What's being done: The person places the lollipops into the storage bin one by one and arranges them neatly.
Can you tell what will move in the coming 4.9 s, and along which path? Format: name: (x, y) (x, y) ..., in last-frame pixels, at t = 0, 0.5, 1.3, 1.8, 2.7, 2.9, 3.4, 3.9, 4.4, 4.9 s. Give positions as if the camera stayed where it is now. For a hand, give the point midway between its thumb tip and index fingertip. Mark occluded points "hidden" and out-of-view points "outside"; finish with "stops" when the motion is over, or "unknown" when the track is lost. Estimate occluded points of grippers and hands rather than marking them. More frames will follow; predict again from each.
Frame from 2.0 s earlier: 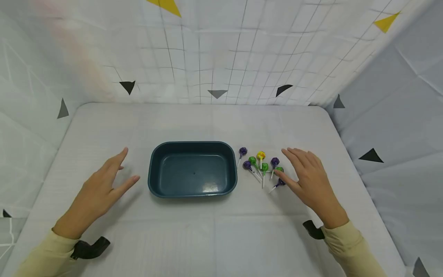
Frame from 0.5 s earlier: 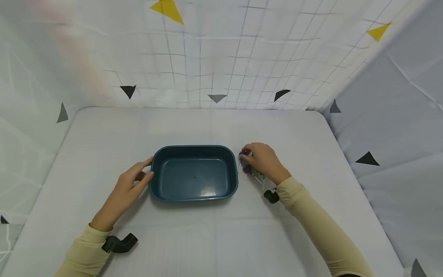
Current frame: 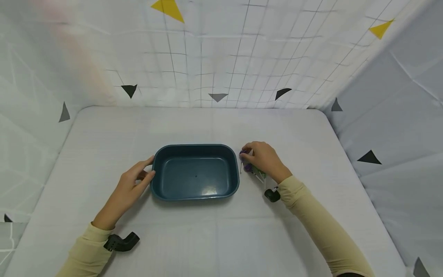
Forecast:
purple lollipop with white stick: (242, 155) (242, 155) (243, 151) (236, 151) (222, 154) (220, 155) (213, 156) (207, 156) (202, 156) (197, 156)
right hand: (245, 154) (246, 153) (246, 149) (241, 148) (226, 153) (223, 154) (217, 155) (211, 155) (206, 156) (201, 155)

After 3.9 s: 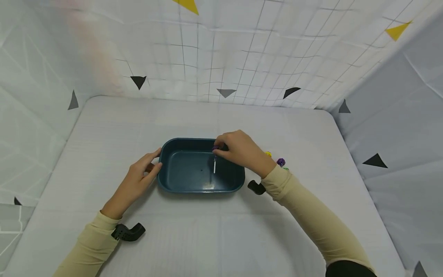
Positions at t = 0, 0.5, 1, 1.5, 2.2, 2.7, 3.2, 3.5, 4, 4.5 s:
purple lollipop with white stick: (215, 152) (210, 152) (206, 151) (197, 153) (188, 155) (183, 157) (178, 159) (176, 159) (173, 161) (171, 162)
right hand: (219, 151) (213, 151) (209, 151) (201, 152) (192, 154) (187, 155) (181, 157) (179, 157) (176, 158) (173, 159)

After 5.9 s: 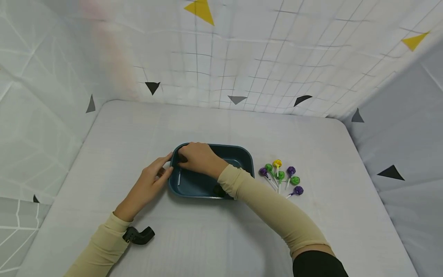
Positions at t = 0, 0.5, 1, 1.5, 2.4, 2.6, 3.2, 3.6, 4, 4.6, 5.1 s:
right hand: (184, 165) (185, 164) (186, 161) (203, 153) (244, 146) (253, 148) (281, 152) (291, 160) (300, 168) (297, 171) (296, 171)

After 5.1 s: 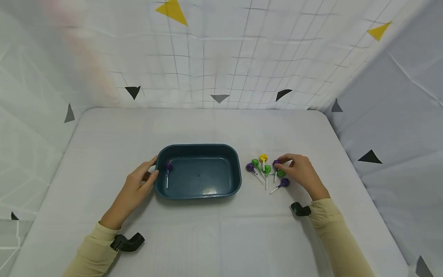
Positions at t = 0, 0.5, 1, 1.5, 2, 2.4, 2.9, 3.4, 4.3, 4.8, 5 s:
purple lollipop with white stick: (276, 166) (276, 166) (275, 163) (271, 157) (265, 152) (257, 151) (248, 147) (237, 145) (218, 147) (206, 149) (202, 150)
right hand: (281, 164) (281, 164) (279, 161) (276, 155) (269, 150) (261, 149) (252, 146) (241, 143) (221, 145) (209, 148) (206, 149)

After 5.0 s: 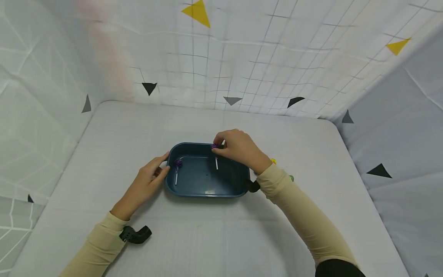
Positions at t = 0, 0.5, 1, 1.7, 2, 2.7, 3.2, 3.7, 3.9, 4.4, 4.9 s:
purple lollipop with white stick: (215, 150) (207, 151) (199, 156) (191, 161) (189, 163) stops
right hand: (218, 149) (209, 150) (202, 156) (194, 161) (192, 162) stops

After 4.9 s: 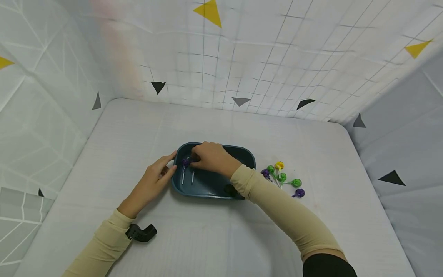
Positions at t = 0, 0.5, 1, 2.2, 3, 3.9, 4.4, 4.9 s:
right hand: (197, 163) (200, 161) (212, 158) (256, 155) (270, 168) (269, 176) (267, 175) (265, 173)

